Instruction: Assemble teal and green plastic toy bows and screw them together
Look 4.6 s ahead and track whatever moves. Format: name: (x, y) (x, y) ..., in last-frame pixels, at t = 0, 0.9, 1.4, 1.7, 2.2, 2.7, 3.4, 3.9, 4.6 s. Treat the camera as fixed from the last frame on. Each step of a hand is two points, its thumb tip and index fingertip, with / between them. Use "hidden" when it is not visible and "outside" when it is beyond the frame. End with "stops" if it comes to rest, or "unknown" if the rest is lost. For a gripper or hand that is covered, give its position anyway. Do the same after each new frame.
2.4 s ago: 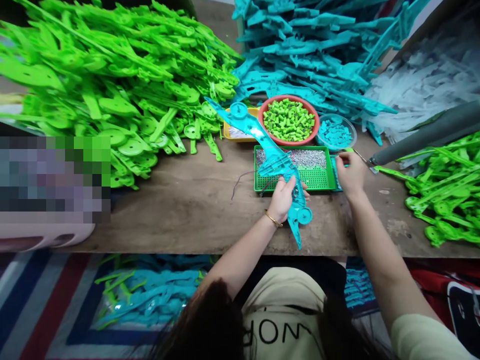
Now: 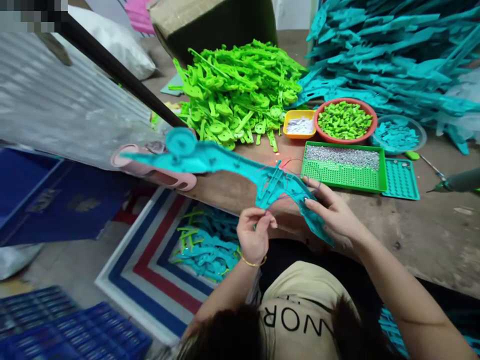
teal plastic bow body half: (270, 183) (324, 203) (324, 203) (324, 203) (324, 203) (324, 203) (322, 202) (333, 206) (336, 210)
thin LED wire harness: (287, 165) (324, 195) (329, 200) (333, 200) (345, 172) (367, 177) (420, 202) outside (416, 229)
left hand: (272, 215)/(265, 212) (297, 207)/(296, 200) (291, 193)/(290, 190) (289, 185)/(288, 186) (333, 182)/(324, 184) (312, 168)/(314, 168) (335, 225)/(363, 240) (319, 216)/(334, 199) (330, 218)/(333, 213)
right hand: (308, 203)/(303, 180) (380, 219)/(381, 212) (400, 212)/(385, 208) (394, 213)/(384, 210) (327, 218)/(332, 207) (454, 202)/(440, 194) (368, 218)/(347, 220) outside (353, 221)/(352, 220)

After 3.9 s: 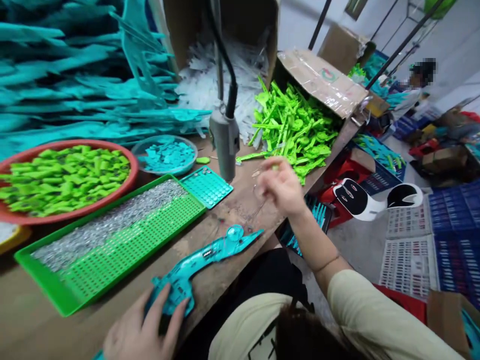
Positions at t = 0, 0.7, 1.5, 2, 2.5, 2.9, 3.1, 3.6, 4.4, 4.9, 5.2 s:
teal plastic bow body half: (171, 290) (166, 303) (167, 301) (165, 305) (166, 305) (173, 298) (175, 298) (176, 295) (171, 301) (168, 300) (168, 302)
thin LED wire harness: (255, 205) (238, 232) (242, 226) (235, 233) (236, 229) (241, 226) stops
left hand: (178, 305)/(167, 278) (175, 313)/(175, 301) (165, 313)/(165, 302) (161, 315)/(168, 304) (156, 316)/(162, 307) (168, 314)/(169, 305) (178, 311)/(175, 303) (179, 311)/(176, 304) (159, 339)/(164, 325) (169, 316)/(169, 312) (171, 311)/(174, 304)
right hand: (267, 168)/(260, 159) (201, 279)/(204, 274) (203, 268)/(207, 263) (192, 279)/(199, 277) (194, 277)/(203, 272) (196, 273)/(205, 266) (196, 274)/(207, 271) (194, 264)/(202, 258) (195, 269)/(204, 265) stops

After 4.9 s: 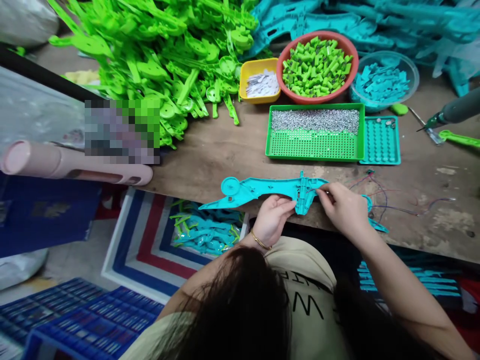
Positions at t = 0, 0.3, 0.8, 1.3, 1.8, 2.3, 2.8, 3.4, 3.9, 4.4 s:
thin LED wire harness: (385, 198) (385, 199) (378, 200) (377, 198) (371, 195) (364, 187) (359, 181) (330, 180) (273, 175) (236, 178)
left hand: (302, 201)/(297, 197) (303, 200)/(301, 196) (303, 204)/(299, 197) (280, 200)/(280, 199) (291, 196)/(287, 196) (274, 183)/(273, 188) (270, 181)/(270, 185) (277, 183)/(278, 186) (200, 157)/(199, 159) (177, 183)/(181, 184)
right hand: (319, 191)/(320, 193) (319, 192)/(320, 193) (313, 197)/(314, 198) (311, 194)/(306, 190) (305, 195)/(302, 190) (307, 201)/(303, 195) (315, 193)/(307, 187) (337, 209)/(348, 189) (343, 206)/(359, 189) (295, 203)/(287, 167)

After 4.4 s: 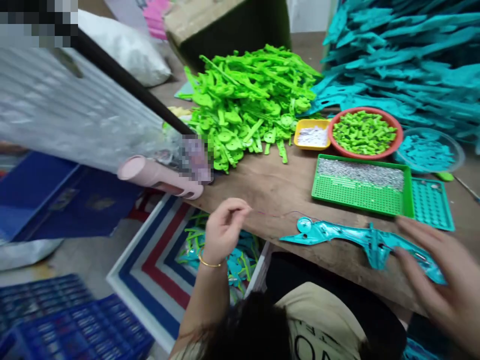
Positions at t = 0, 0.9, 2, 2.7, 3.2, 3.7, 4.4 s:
teal plastic bow body half: (377, 245) (377, 245) (377, 245) (377, 245) (384, 247) (379, 225) (374, 230)
thin LED wire harness: (311, 218) (341, 218) (352, 230) (349, 227) (346, 226) (350, 230) (303, 222)
green plastic bow arm with disc: hidden (281, 161) (281, 161) (281, 207) (299, 219) (297, 221) (288, 217)
left hand: (249, 210)/(250, 210) (194, 89)/(195, 95) (276, 182)/(272, 172) (302, 235)/(300, 212) (318, 255)/(319, 227) (321, 247)/(318, 222) (279, 215)/(282, 215)
right hand: (362, 253)/(359, 218) (337, 218)/(334, 215) (350, 230)/(346, 224) (350, 227)/(345, 221) (349, 227)/(344, 221) (361, 235)/(349, 229) (303, 226)/(304, 221)

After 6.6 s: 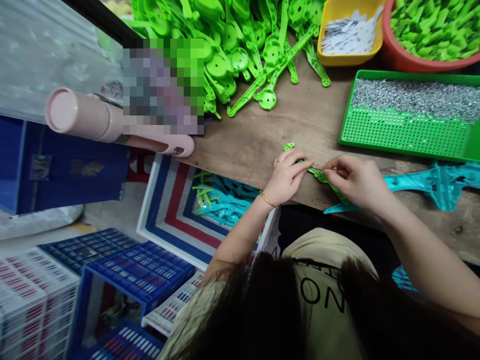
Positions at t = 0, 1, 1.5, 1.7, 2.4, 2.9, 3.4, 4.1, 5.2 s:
thin LED wire harness: (318, 170) (319, 178) (317, 179) (317, 178) (316, 176) (325, 180) (342, 186) (349, 187) (365, 187)
left hand: (306, 168)/(314, 163) (313, 170)/(311, 170) (312, 171)/(311, 170) (311, 171)/(310, 170) (310, 170)/(309, 170) (309, 169)/(308, 166) (322, 196)/(332, 191) (328, 197)/(337, 190) (328, 195)/(338, 190)
right hand: (327, 172)/(326, 173) (328, 179)/(329, 183) (325, 181)/(330, 184) (325, 182)/(329, 184) (319, 187)/(325, 185) (334, 192)/(332, 191) (343, 195)/(341, 195) (354, 186)/(357, 188) (368, 185)/(368, 188)

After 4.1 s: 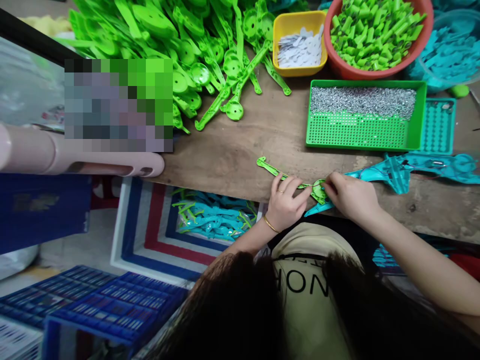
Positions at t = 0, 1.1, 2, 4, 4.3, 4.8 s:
thin LED wire harness: (320, 186) (333, 184) (349, 178) (376, 174) stops
green plastic bow arm with disc: (293, 181) (293, 180) (292, 177) (306, 176) stops
left hand: (304, 197)/(311, 190) (304, 196)/(312, 189) (345, 204)/(340, 182) (312, 188)/(308, 163) (291, 180)/(289, 167) (343, 186)/(353, 196)
right hand: (325, 184)/(329, 185) (337, 182)/(338, 184) (350, 178)/(349, 179) outside unknown

